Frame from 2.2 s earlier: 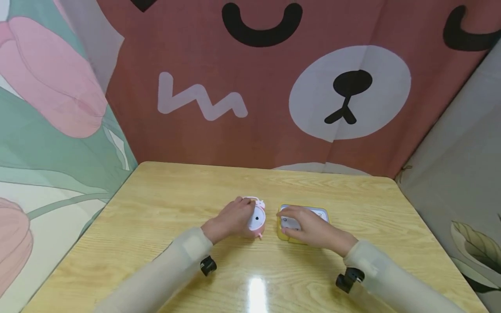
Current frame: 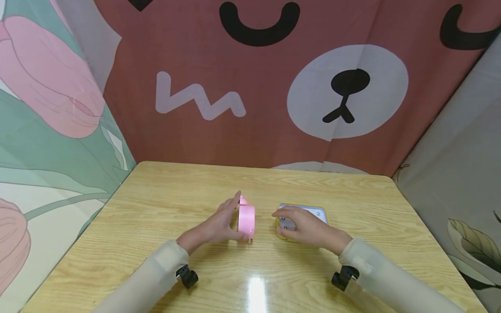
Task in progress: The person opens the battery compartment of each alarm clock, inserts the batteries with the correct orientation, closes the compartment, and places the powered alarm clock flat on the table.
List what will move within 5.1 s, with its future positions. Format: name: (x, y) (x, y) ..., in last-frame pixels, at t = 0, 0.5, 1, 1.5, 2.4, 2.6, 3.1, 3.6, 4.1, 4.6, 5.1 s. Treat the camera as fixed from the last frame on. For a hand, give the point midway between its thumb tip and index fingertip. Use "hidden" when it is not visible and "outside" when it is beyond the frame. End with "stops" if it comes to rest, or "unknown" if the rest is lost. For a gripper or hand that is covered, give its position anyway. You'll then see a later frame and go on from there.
left hand: (246, 213) (249, 212) (256, 219) (255, 220) (255, 223) (255, 222) (253, 222) stops
right hand: (276, 223) (276, 223) (274, 224) (273, 223) (274, 224) (274, 224) (270, 224) (266, 223) (257, 227) stops

